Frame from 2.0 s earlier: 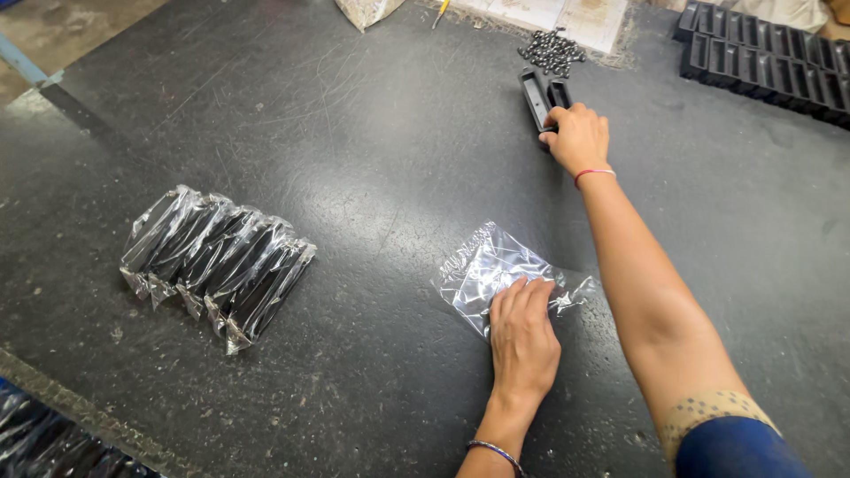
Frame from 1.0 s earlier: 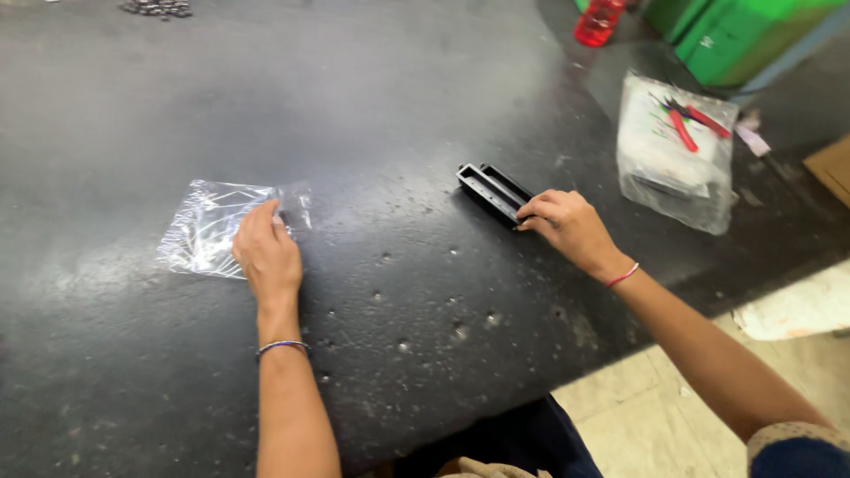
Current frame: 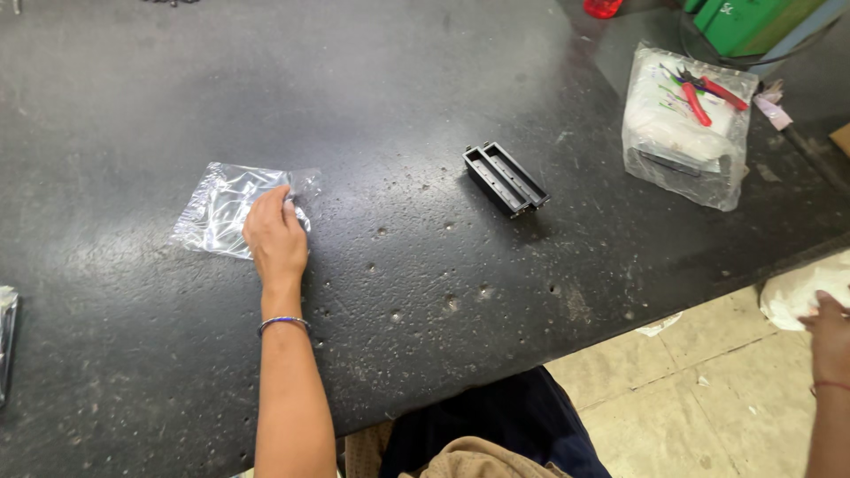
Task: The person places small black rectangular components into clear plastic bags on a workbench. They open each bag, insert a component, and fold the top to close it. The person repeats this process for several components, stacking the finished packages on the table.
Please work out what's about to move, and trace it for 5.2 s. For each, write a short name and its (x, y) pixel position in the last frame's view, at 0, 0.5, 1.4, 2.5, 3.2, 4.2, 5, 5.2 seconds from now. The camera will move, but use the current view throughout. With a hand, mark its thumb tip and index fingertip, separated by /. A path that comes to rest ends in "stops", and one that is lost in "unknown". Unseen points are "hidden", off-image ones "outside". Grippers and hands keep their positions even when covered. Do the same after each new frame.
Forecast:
black rectangular component: (495, 182) (495, 182) (431, 250) (422, 264) (433, 255) (396, 205) (386, 165) (380, 168)
clear plastic bag: (242, 210) (280, 197) (283, 191) (275, 196) (275, 193) (305, 190) (347, 166) (364, 174)
left hand: (288, 204)/(286, 188) (324, 196)/(321, 167) (320, 194)/(322, 163) (316, 188)/(315, 166) (323, 180)/(318, 166) (350, 187)/(349, 155) (394, 183)/(393, 155) (417, 190)/(418, 160)
right hand: (817, 283)/(813, 289) (623, 214)/(629, 201) (467, 244)/(453, 241) (441, 286)/(441, 265) (438, 274)/(455, 229) (415, 202)/(404, 196) (415, 190)/(400, 175) (408, 193)/(395, 191)

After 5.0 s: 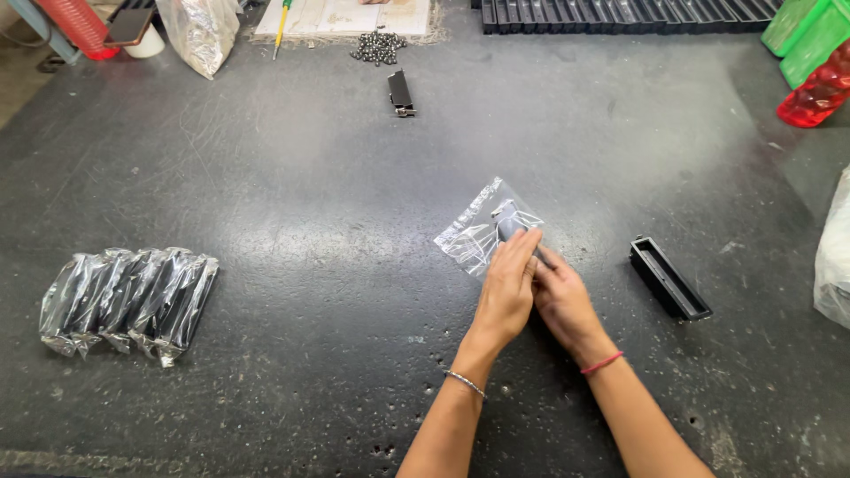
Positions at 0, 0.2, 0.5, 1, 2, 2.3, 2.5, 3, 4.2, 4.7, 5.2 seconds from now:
black rectangular component: (521, 234) (513, 234) (539, 242) (525, 252) (503, 303) (505, 304) (507, 313) (501, 332) (499, 304) (514, 280) (522, 275)
clear plastic bag: (489, 230) (499, 238) (514, 245) (517, 256) (522, 301) (520, 298) (515, 304) (506, 323) (498, 297) (505, 264) (517, 264)
left hand: (531, 258)/(536, 230) (553, 271)/(561, 241) (508, 282)/(497, 257) (550, 305)/(536, 291) (502, 274)/(508, 262) (514, 273)/(510, 247) (499, 271)/(492, 259) (519, 296)/(476, 264) (479, 246)/(476, 255) (462, 225)/(449, 226) (505, 257)/(490, 257)
right hand: (544, 266)/(531, 246) (535, 266)/(521, 260) (555, 263)/(542, 245) (540, 282)/(541, 265) (560, 294)/(537, 285) (550, 325)/(531, 298) (528, 318)/(523, 295) (576, 259)/(573, 253) (542, 266)/(529, 263) (542, 272)/(530, 258) (550, 267)/(537, 256)

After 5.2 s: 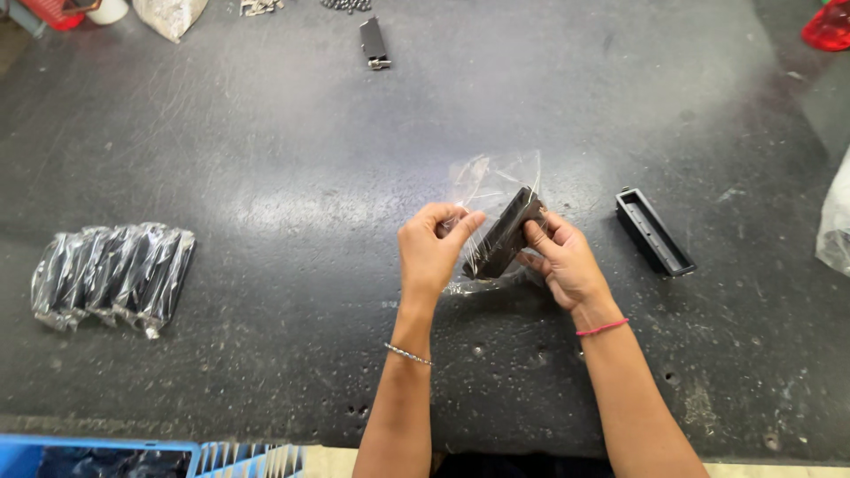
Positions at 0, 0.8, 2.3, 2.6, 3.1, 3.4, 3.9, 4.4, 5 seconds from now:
black rectangular component: (503, 234) (494, 255) (499, 240) (505, 238) (510, 236) (515, 237) (513, 237) (512, 236) (517, 243)
clear plastic bag: (495, 223) (493, 243) (505, 229) (511, 233) (514, 228) (518, 232) (518, 230) (514, 234) (518, 242)
left hand: (479, 216)/(465, 217) (499, 225)/(498, 207) (511, 231)/(502, 212) (514, 233)/(498, 216) (516, 235)/(508, 212) (516, 240)/(520, 215) (504, 241)/(519, 215) (501, 241)/(522, 213) (508, 243)/(520, 220)
right hand: (530, 224)/(519, 213) (518, 238)/(502, 225) (560, 212)/(552, 201) (537, 226)/(529, 207) (535, 220)/(529, 202) (533, 221)/(525, 209) (527, 218)/(521, 213) (558, 199)/(521, 214) (528, 224)/(516, 211)

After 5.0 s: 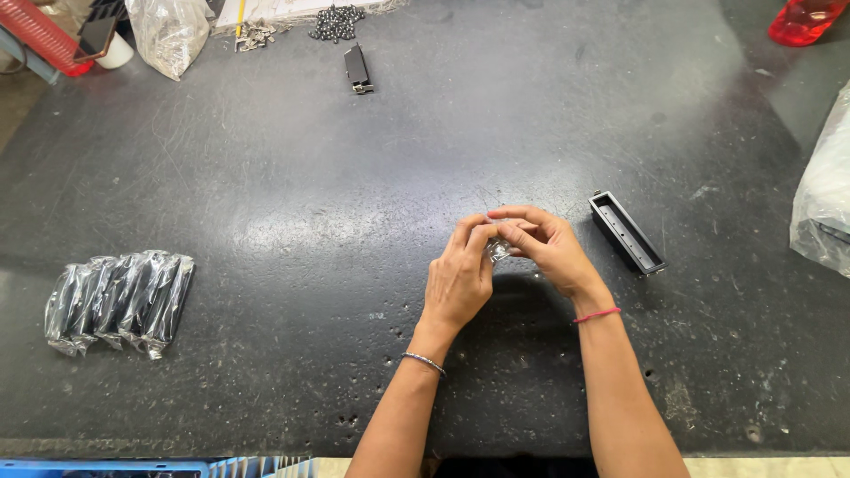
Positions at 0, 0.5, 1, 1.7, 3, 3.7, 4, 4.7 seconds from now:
black rectangular component: (495, 250) (488, 247) (489, 245) (493, 245) (488, 247) (481, 243) (474, 231) (363, 259)
clear plastic bag: (497, 248) (491, 247) (492, 243) (494, 244) (489, 246) (482, 242) (476, 230) (363, 259)
left hand: (486, 249)/(494, 227) (484, 249)/(475, 221) (486, 251)/(477, 224) (484, 251)/(494, 225) (486, 249)/(488, 223) (488, 244)/(467, 213) (471, 231)/(462, 212) (395, 234)/(363, 225)
right hand: (505, 231)/(494, 218) (508, 235)/(498, 229) (501, 230)/(494, 219) (507, 226)/(497, 222) (502, 232)/(492, 227) (504, 236)/(492, 230) (540, 200)/(525, 202) (515, 211)/(509, 214)

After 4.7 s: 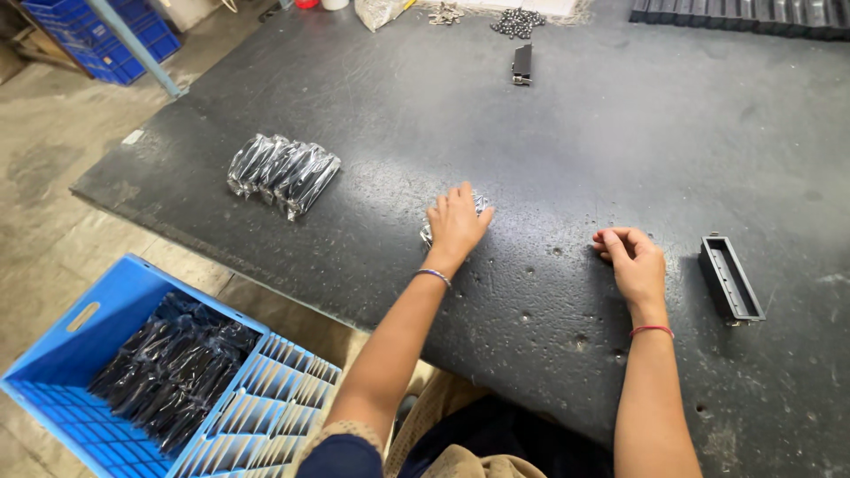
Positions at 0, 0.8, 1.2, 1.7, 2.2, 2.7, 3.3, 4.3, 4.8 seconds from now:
black rectangular component: (456, 218) (451, 211) (350, 180) (335, 186) (336, 186) (332, 195) hidden hidden hidden
clear plastic bag: (456, 218) (451, 211) (350, 180) (335, 186) (336, 186) (332, 195) hidden hidden hidden
left hand: (489, 211)/(465, 192) (468, 226)/(483, 198) (379, 190)/(376, 170) (359, 192)/(352, 172) (370, 192)/(350, 172) (400, 180)/(388, 178) (587, 236)/(595, 235) (590, 246)/(594, 248) (592, 244)/(595, 247)
right hand: (609, 231)/(601, 232) (613, 233)/(607, 233) (616, 230)/(610, 229) (615, 235)/(610, 233) (619, 230)/(616, 233) (598, 241)/(600, 239) (841, 358)/(834, 352) outside outside

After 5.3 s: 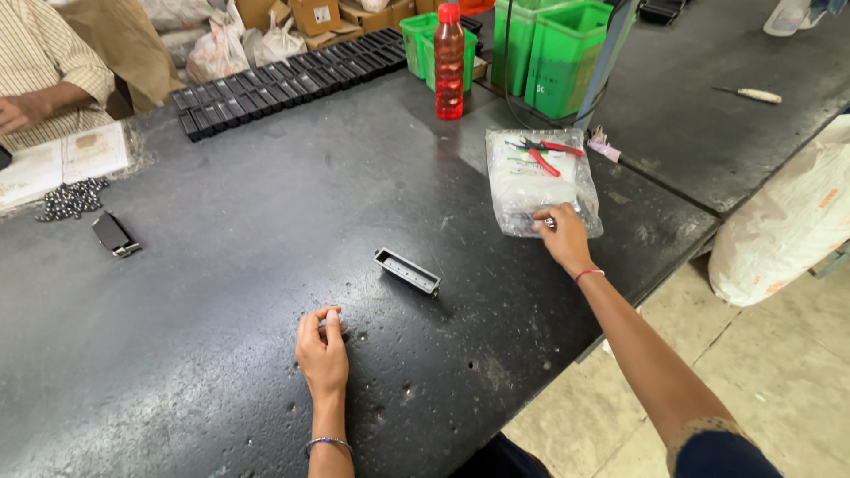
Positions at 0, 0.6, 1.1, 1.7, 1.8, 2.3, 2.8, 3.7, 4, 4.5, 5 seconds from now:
clear plastic bag: (542, 212) (489, 279) (470, 314) (397, 299) (403, 298) (402, 298) (395, 298) (407, 301) (408, 301) (401, 293) (300, 279)
clear plastic bag: hidden (543, 244) (583, 256) (513, 276) (509, 286) (550, 293) (506, 254) (491, 243) (500, 246) (478, 212) (490, 221)
left hand: (331, 313)/(336, 311) (471, 355)/(465, 308) (457, 326)/(456, 324) (382, 304)/(376, 301) (383, 303)/(377, 301) (383, 305)/(377, 303) (377, 305)/(372, 301) (377, 305)/(370, 305) (373, 302)/(367, 300) (355, 303)/(351, 300) (283, 297)/(279, 300)
right hand: (537, 225)/(538, 218) (506, 326)/(501, 317) (542, 278)/(552, 248) (512, 292)/(503, 271) (509, 320)/(493, 304) (538, 307)/(543, 283) (462, 275)/(454, 246) (474, 237)/(487, 210) (469, 273)/(480, 255) (446, 212)/(480, 189) (423, 184)/(427, 173)

